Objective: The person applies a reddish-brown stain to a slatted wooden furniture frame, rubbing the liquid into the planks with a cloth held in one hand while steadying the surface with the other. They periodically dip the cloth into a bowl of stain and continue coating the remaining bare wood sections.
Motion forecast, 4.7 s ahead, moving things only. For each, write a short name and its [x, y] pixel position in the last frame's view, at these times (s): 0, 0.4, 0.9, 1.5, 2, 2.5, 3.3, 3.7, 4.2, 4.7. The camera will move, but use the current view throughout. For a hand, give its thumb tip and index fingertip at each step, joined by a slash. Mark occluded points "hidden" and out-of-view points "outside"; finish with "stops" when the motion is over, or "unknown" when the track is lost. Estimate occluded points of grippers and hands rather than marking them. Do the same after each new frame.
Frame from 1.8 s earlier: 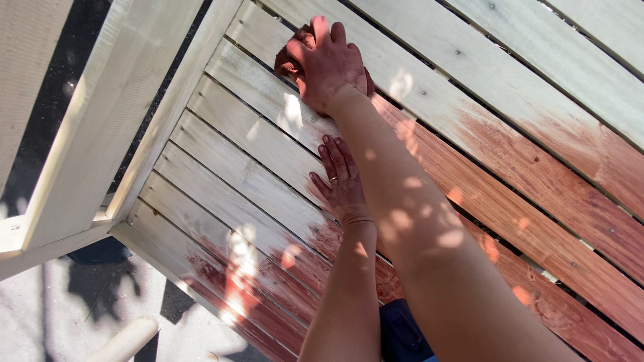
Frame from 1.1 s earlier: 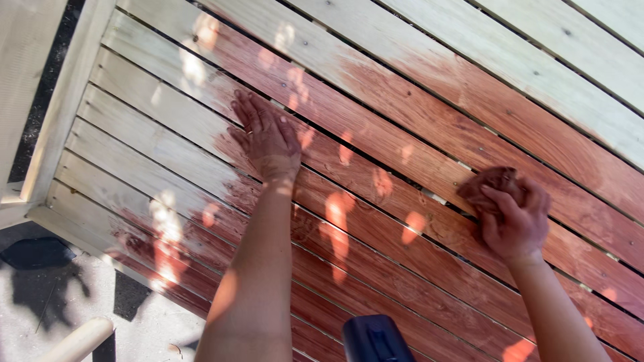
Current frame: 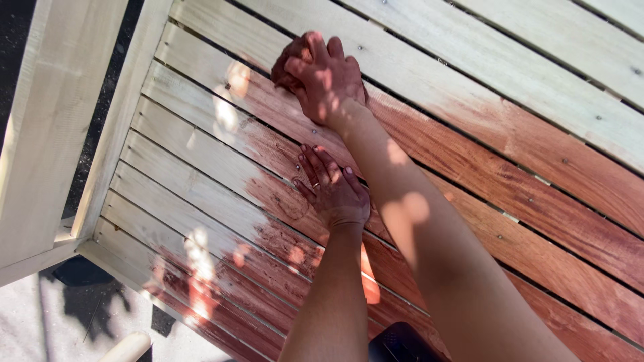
reddish-brown stained cloth: [305, 65] [456, 138] outside outside outside outside outside outside hidden outside
left hand: [347, 167]/[315, 146] [335, 160]/[302, 137] [436, 236]/[407, 199] outside outside outside outside outside unknown
right hand: [298, 93]/[288, 64] [444, 163]/[446, 139] outside outside outside outside outside unknown

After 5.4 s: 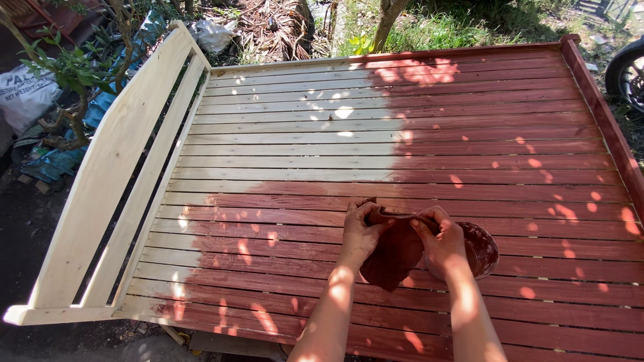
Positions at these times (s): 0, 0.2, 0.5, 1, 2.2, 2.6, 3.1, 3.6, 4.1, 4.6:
reddish-brown stained cloth: [392, 246] [385, 230] [394, 247] [365, 237] [391, 233] [392, 242] [367, 239] [367, 222] [409, 171] [332, 185]
left hand: [391, 222]/[383, 210] [382, 217]/[375, 209] [383, 228]/[362, 205] [366, 219]/[384, 216] [380, 225]/[391, 219] [374, 225]/[378, 217] [346, 221]/[347, 214] [350, 211]/[344, 212] [304, 212]/[300, 201] [306, 218]/[292, 204]
right hand: [413, 221]/[417, 220] [393, 222]/[394, 217] [403, 216]/[398, 215] [379, 210]/[361, 212] [416, 224]/[406, 229] [415, 228]/[394, 220] [385, 220]/[366, 219] [383, 214]/[365, 208] [401, 180]/[408, 161] [329, 197]/[328, 186]

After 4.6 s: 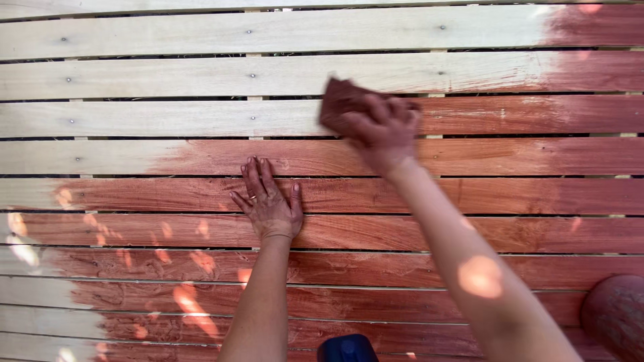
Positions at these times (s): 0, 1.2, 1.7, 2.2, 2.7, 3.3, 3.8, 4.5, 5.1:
reddish-brown stained cloth: [352, 109] [267, 124] [407, 104] [153, 107] [193, 84] [138, 120] [255, 148] [75, 143] [335, 135]
left hand: [298, 181]/[262, 153] [295, 184]/[253, 158] [227, 166]/[192, 148] [160, 169]/[126, 161] [166, 174]/[131, 162] [172, 173]/[137, 162] [167, 171]/[131, 159] [167, 168]/[112, 165] [157, 176]/[117, 163]
right hand: [346, 137]/[345, 113] [251, 158]/[250, 124] [399, 130]/[403, 110] [147, 135]/[134, 111] [214, 108]/[194, 89] [146, 143]/[119, 124] [272, 167]/[243, 148] [86, 162]/[43, 148] [352, 165]/[336, 137]

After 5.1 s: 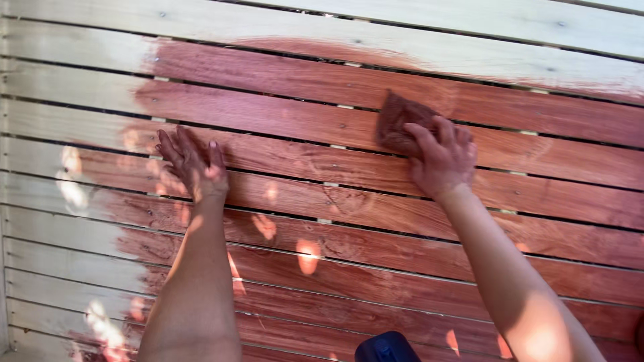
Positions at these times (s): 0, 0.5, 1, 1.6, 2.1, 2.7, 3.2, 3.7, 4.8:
reddish-brown stained cloth: [408, 126] [606, 200] [390, 287] outside outside outside [562, 357] hidden hidden
left hand: [219, 139]/[181, 119] [389, 192]/[374, 156] [408, 235]/[402, 193] outside/[620, 297] outside outside/[564, 338] outside/[548, 319] [577, 354]/[559, 328] outside/[588, 341]
right hand: [417, 158]/[410, 127] [574, 208]/[607, 195] [360, 258]/[381, 212] outside outside outside [535, 348]/[549, 320] [526, 339]/[514, 318] [530, 320]/[508, 312]

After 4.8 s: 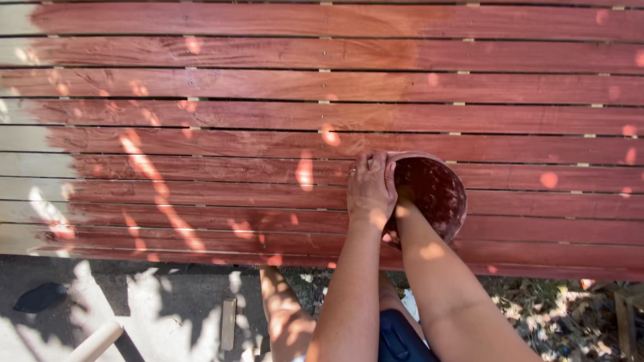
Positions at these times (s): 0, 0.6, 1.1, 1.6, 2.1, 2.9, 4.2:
reddish-brown stained cloth: hidden [414, 175] [402, 189] [419, 187] [404, 199] [400, 192] [397, 198]
left hand: [392, 164]/[385, 156] [387, 155]/[378, 147] [379, 155]/[386, 147] [390, 153]/[393, 160] [402, 169]/[373, 152] [407, 174]/[376, 151] [394, 169]/[394, 148]
right hand: [380, 170]/[378, 175] [399, 168]/[407, 162] [406, 188]/[408, 178] [453, 185]/[447, 162] [408, 171]/[409, 157] [399, 158]/[388, 160] [413, 167]/[390, 172]

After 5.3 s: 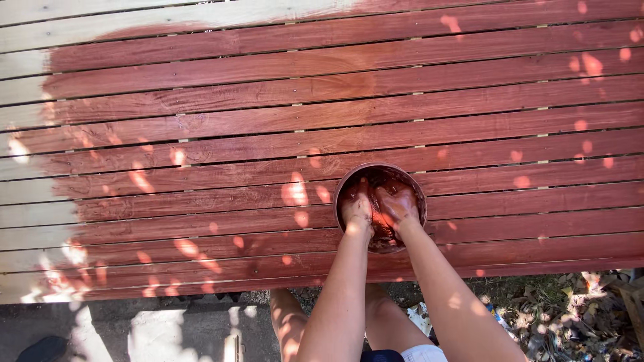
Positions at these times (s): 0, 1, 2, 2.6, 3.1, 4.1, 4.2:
left hand: [363, 179]/[360, 183] [351, 184]/[358, 182] [366, 180]/[372, 196] [356, 181]/[365, 180] [363, 170]/[373, 170] [365, 181]/[369, 179] [361, 183]/[367, 185]
right hand: [376, 187]/[383, 185] [373, 186]/[381, 185] [389, 190]/[384, 184] [373, 191]/[389, 183] [382, 191]/[392, 190] [376, 188]/[379, 186] [374, 185]/[382, 194]

